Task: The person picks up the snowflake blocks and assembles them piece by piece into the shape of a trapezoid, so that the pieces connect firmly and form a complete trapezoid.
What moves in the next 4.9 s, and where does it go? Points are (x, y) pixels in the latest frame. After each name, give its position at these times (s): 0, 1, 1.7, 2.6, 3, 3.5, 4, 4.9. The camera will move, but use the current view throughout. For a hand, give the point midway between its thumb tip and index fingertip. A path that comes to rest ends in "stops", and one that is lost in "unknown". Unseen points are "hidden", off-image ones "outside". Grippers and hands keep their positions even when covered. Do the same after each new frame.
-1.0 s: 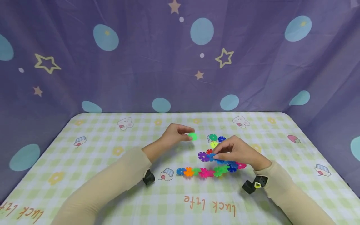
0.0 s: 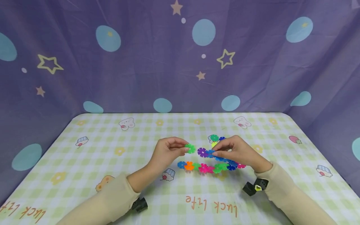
light green snowflake block: (190, 149) (194, 149) (196, 149) (197, 151) (198, 152) (205, 148) (206, 156) (207, 167)
left hand: (183, 147) (187, 149) (188, 149) (189, 153) (190, 153) (190, 142) (199, 149) (205, 155)
right hand: (207, 154) (203, 152) (197, 153) (198, 157) (198, 157) (204, 152) (207, 159) (207, 167)

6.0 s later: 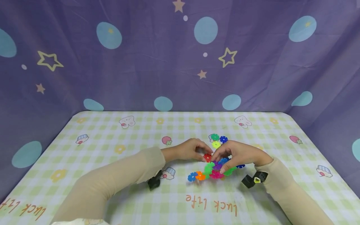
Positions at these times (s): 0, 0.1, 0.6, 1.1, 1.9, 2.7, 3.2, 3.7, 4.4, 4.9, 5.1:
light green snowflake block: (209, 167) (209, 168) (209, 168) (205, 156) (206, 147) (204, 147) (204, 150) (203, 152) (204, 153) (205, 150) (207, 148)
red snowflake block: (208, 157) (207, 158) (207, 157) (199, 149) (192, 144) (195, 146) (195, 148) (195, 149) (196, 152) (196, 148) (200, 144)
left hand: (203, 157) (203, 157) (203, 158) (195, 149) (186, 142) (188, 142) (190, 144) (191, 145) (193, 146) (192, 142) (190, 140)
right hand: (210, 167) (210, 168) (210, 167) (205, 157) (204, 150) (203, 151) (201, 154) (198, 154) (199, 154) (200, 151) (202, 149)

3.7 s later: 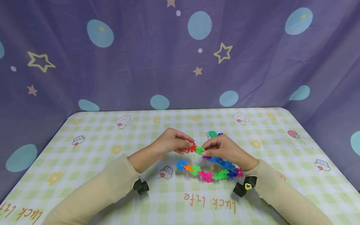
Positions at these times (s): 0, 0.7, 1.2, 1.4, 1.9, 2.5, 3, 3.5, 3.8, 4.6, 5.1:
light green snowflake block: (200, 150) (201, 151) (201, 148) (203, 146) (203, 152) (200, 162) (200, 163) (202, 157) (205, 150) (205, 146) (209, 144)
red snowflake block: (192, 148) (193, 150) (193, 146) (196, 143) (196, 149) (193, 162) (194, 163) (194, 154) (198, 147) (200, 140) (203, 138)
teal green snowflake block: (213, 134) (213, 134) (213, 134) (213, 134) (213, 134) (213, 134) (212, 135) (205, 136) (200, 133) (189, 132) (194, 130)
left hand: (187, 143) (189, 145) (189, 141) (186, 138) (188, 136) (203, 133) (207, 135) (201, 136) (196, 135) (185, 131) (189, 129)
right hand: (195, 152) (196, 152) (196, 149) (199, 147) (199, 153) (196, 162) (196, 163) (196, 157) (195, 151) (196, 142) (196, 141)

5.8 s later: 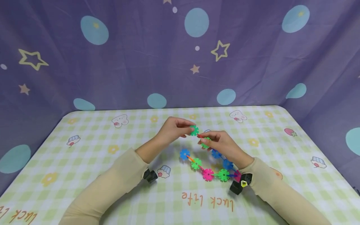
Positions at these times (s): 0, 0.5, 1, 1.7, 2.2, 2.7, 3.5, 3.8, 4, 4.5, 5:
light green snowflake block: (206, 143) (205, 144) (205, 144) (206, 144) (202, 142) (203, 144) (214, 147) (215, 147) (215, 148) (215, 148) (219, 147)
red snowflake block: (201, 136) (200, 136) (200, 137) (202, 137) (198, 135) (199, 137) (212, 140) (213, 140) (213, 140) (214, 140) (217, 139)
teal green snowflake block: (194, 131) (194, 131) (197, 131) (199, 131) (197, 129) (195, 131) (208, 133) (211, 133) (211, 133) (211, 132) (215, 133)
yellow snowflake block: (210, 141) (210, 141) (210, 141) (210, 141) (210, 141) (210, 141) (210, 141) (210, 143) (209, 143) (209, 144) (197, 139)
left hand: (189, 128) (189, 127) (191, 127) (194, 129) (190, 125) (188, 125) (197, 133) (202, 140) (203, 143) (202, 144) (193, 139)
right hand: (194, 138) (194, 138) (195, 138) (195, 138) (192, 136) (192, 133) (204, 134) (206, 133) (207, 133) (208, 133) (210, 132)

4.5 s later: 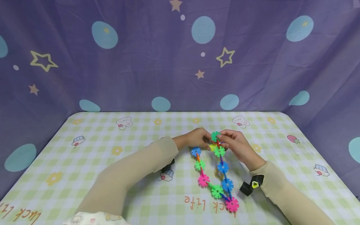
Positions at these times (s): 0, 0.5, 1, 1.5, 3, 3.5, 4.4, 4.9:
multicolored snowflake block chain: (217, 174) (217, 174) (216, 178) (204, 179) (173, 166) (174, 166) (174, 169) (173, 170)
light green snowflake block: (219, 152) (222, 151) (220, 157) (212, 159) (190, 156) (191, 157) (191, 159) (191, 160)
red snowflake block: (218, 144) (221, 143) (219, 149) (213, 151) (196, 152) (197, 152) (197, 155) (198, 156)
teal green snowflake block: (215, 136) (219, 137) (218, 142) (214, 145) (201, 147) (202, 148) (204, 152) (204, 152)
yellow snowflake block: (213, 148) (201, 142) (199, 141) (197, 143) (194, 146) (195, 146) (196, 149) (197, 149)
left hand: (206, 147) (196, 143) (193, 138) (190, 140) (186, 146) (187, 146) (190, 151) (190, 151)
right hand: (212, 136) (214, 136) (213, 140) (208, 143) (198, 147) (198, 146) (197, 153) (198, 153)

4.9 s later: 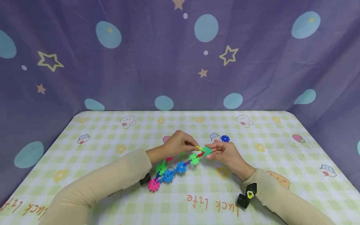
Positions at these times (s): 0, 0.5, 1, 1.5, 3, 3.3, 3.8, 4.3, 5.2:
light green snowflake block: (194, 159) (194, 159) (193, 160) (195, 163) (194, 171) (194, 171) (194, 171) (194, 171) (193, 164)
red snowflake block: (200, 155) (200, 155) (200, 156) (201, 160) (201, 168) (200, 168) (200, 168) (200, 167) (199, 161)
teal green snowflake block: (207, 151) (207, 151) (206, 153) (208, 156) (207, 166) (207, 165) (207, 165) (207, 164) (205, 158)
yellow snowflake block: (199, 148) (200, 148) (198, 150) (201, 153) (200, 162) (200, 162) (200, 162) (200, 161) (199, 155)
dark blue snowflake block: (225, 139) (225, 139) (225, 139) (225, 139) (225, 139) (225, 139) (225, 138) (209, 128) (188, 149)
left hand: (193, 150) (194, 151) (192, 151) (194, 132) (220, 134) (220, 138) (218, 137) (203, 128) (184, 149)
right hand: (200, 152) (200, 152) (199, 154) (200, 156) (202, 163) (201, 163) (201, 163) (200, 162) (199, 157)

